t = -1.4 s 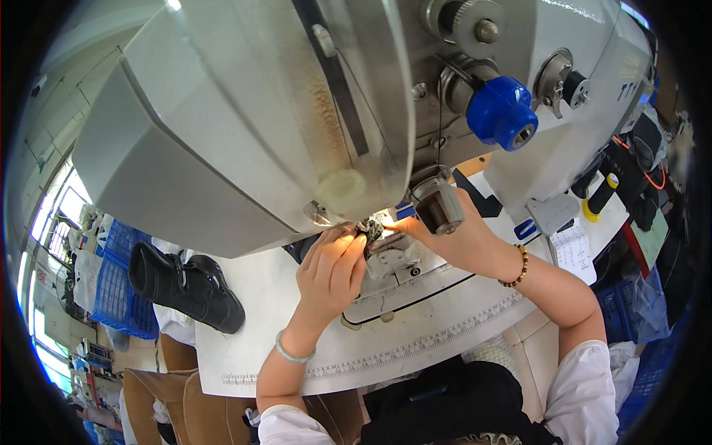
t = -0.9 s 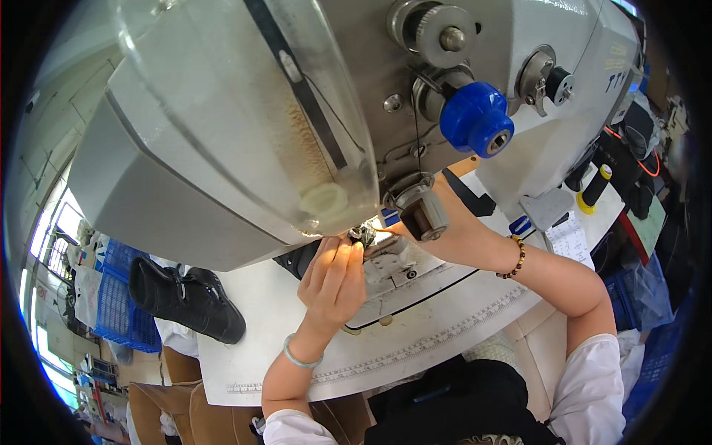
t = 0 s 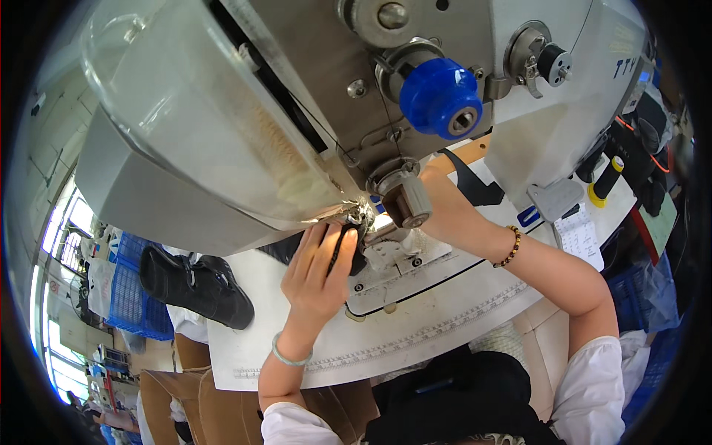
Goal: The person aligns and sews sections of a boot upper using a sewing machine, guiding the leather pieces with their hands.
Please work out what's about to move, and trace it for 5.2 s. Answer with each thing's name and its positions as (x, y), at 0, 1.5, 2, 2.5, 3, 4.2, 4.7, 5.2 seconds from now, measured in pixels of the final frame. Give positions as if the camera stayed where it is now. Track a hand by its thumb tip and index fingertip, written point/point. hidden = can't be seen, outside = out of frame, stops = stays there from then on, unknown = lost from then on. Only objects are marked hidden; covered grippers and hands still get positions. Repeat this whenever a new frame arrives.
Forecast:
black leather boot upper: (291, 247) (278, 267) (280, 269) (295, 278) (297, 296) (317, 316) (314, 312) (310, 309)
left hand: (337, 250)/(351, 232) (345, 259)/(353, 233) (346, 260)/(351, 233) (333, 239)/(324, 220) (354, 249)/(348, 230) (363, 260)/(344, 233) (365, 266)/(352, 233) (357, 247)/(352, 229)
right hand: (387, 210)/(393, 201) (400, 194)/(416, 207) (402, 186)/(392, 185) (352, 269)/(367, 275) (356, 266)/(376, 281) (368, 261)/(357, 260) (367, 251)/(372, 269) (372, 262)/(367, 260)

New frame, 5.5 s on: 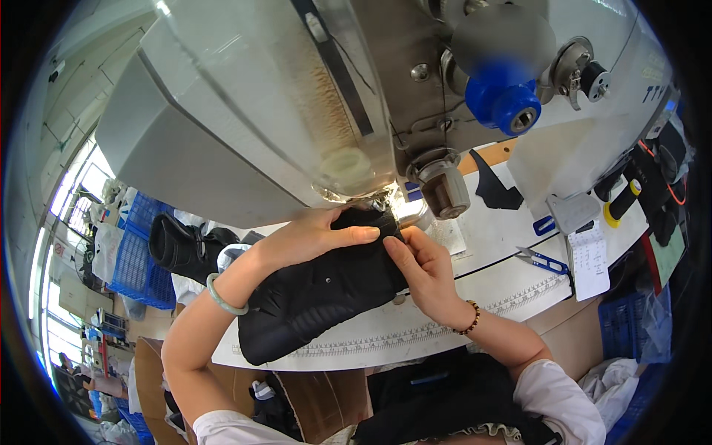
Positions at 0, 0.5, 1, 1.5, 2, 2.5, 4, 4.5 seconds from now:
left hand: (378, 233)/(376, 214) (375, 232)/(370, 220) (380, 232)/(375, 215) (378, 231)/(374, 217) (390, 246)/(371, 225) (389, 243)/(373, 222) (384, 235)/(374, 217) (384, 235)/(378, 226)
right hand: (386, 246)/(390, 255) (388, 263)/(382, 249) (388, 267)/(392, 263) (383, 264)/(396, 265) (387, 252)/(378, 250) (385, 251)/(380, 251) (388, 256)/(382, 260) (389, 256)/(380, 257)

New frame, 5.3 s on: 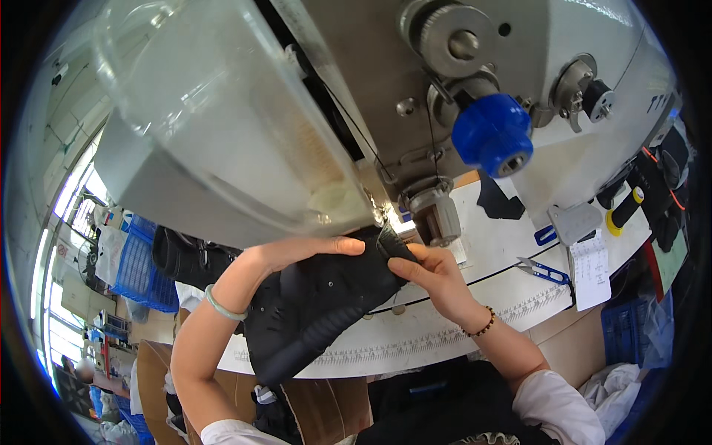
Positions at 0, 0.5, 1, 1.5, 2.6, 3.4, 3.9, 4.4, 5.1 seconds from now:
black leather boot upper: (317, 303) (330, 322) (351, 335) (365, 341) (344, 326) (355, 336) (372, 337) (381, 335) (377, 332)
left hand: (360, 254)/(361, 222) (369, 250)/(371, 229) (378, 254)/(384, 245) (377, 253)/(378, 231) (344, 249)/(348, 234) (369, 247)/(381, 230) (376, 249)/(378, 228) (376, 249)/(380, 257) (373, 243)/(382, 252)
right hand: (391, 264)/(382, 264) (405, 265)/(391, 257) (411, 260)/(399, 248) (420, 257)/(409, 245) (433, 269)/(410, 268) (424, 263)/(410, 255) (433, 263)/(420, 251) (438, 254)/(423, 241) (435, 254)/(420, 237)

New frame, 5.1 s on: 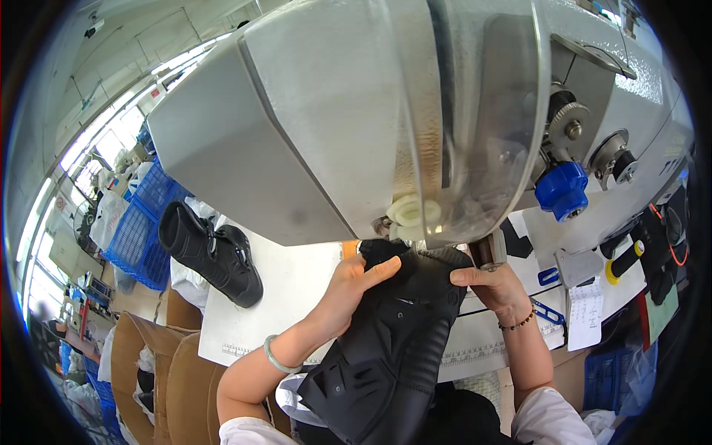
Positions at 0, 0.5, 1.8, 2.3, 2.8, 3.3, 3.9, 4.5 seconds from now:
black leather boot upper: (385, 345) (381, 345) (368, 347) (365, 342) (379, 355) (370, 350) (349, 341) (336, 333)
left hand: (396, 259)/(401, 269) (397, 253)/(399, 268) (398, 286)/(385, 255) (376, 296)/(375, 262) (406, 290)/(386, 254) (398, 286)/(382, 253) (389, 288)/(377, 250) (380, 258)/(392, 239)
right hand: (452, 278)/(439, 261) (455, 274)/(444, 260) (445, 255)/(434, 260) (451, 255)/(440, 263) (454, 252)/(476, 243) (458, 255)/(468, 236) (449, 258)/(475, 254) (443, 263)/(469, 262)

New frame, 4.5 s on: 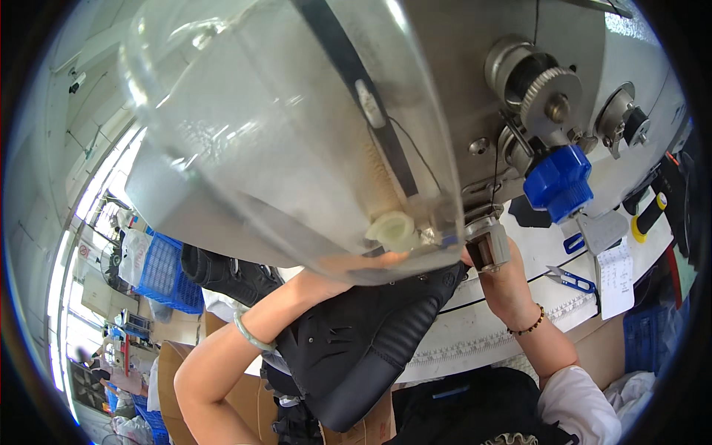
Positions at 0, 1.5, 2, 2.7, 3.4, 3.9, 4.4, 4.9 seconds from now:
black leather boot upper: (360, 336) (343, 289) (344, 303) (343, 290) (345, 284) stops
left hand: (394, 254)/(405, 233) (284, 333)/(272, 320) (303, 348)/(279, 341) (285, 326)/(266, 316) (412, 318)/(415, 289) (410, 292)/(411, 269) (412, 294)/(412, 271) (409, 291)/(404, 272)
right hand: (459, 251)/(486, 245) (440, 276)/(425, 267) (452, 272)/(432, 262) (442, 274)/(426, 260) (445, 286)/(429, 270) (437, 284)/(425, 270) (440, 275)/(428, 264) (438, 280)/(433, 265)

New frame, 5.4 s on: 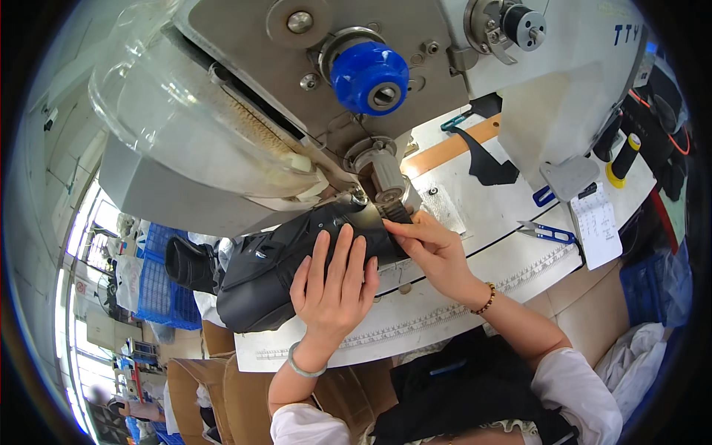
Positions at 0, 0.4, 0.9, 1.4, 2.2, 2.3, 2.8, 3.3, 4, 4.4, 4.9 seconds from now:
black leather boot upper: (304, 259) (303, 258) (306, 258) (307, 258) (307, 261) (307, 262) (306, 257) (308, 251) (310, 247) (321, 244) (330, 246)
left hand: (366, 261)/(357, 240) (363, 259)/(354, 239) (366, 261)/(356, 239) (366, 261)/(356, 239) (366, 260)/(364, 243) (367, 261)/(364, 244) (357, 261)/(352, 241) (353, 262)/(352, 242) (349, 260)/(350, 237) (346, 263)/(344, 242) (323, 272)/(332, 258)
right hand: (401, 247)/(389, 232) (407, 258)/(389, 250) (407, 266)/(393, 235) (418, 245)/(407, 232) (398, 247)/(380, 234) (399, 245)/(379, 233) (407, 245)/(412, 231) (394, 242)/(397, 225) (390, 245)/(397, 228) (465, 253)/(471, 235) (550, 251)/(553, 242)

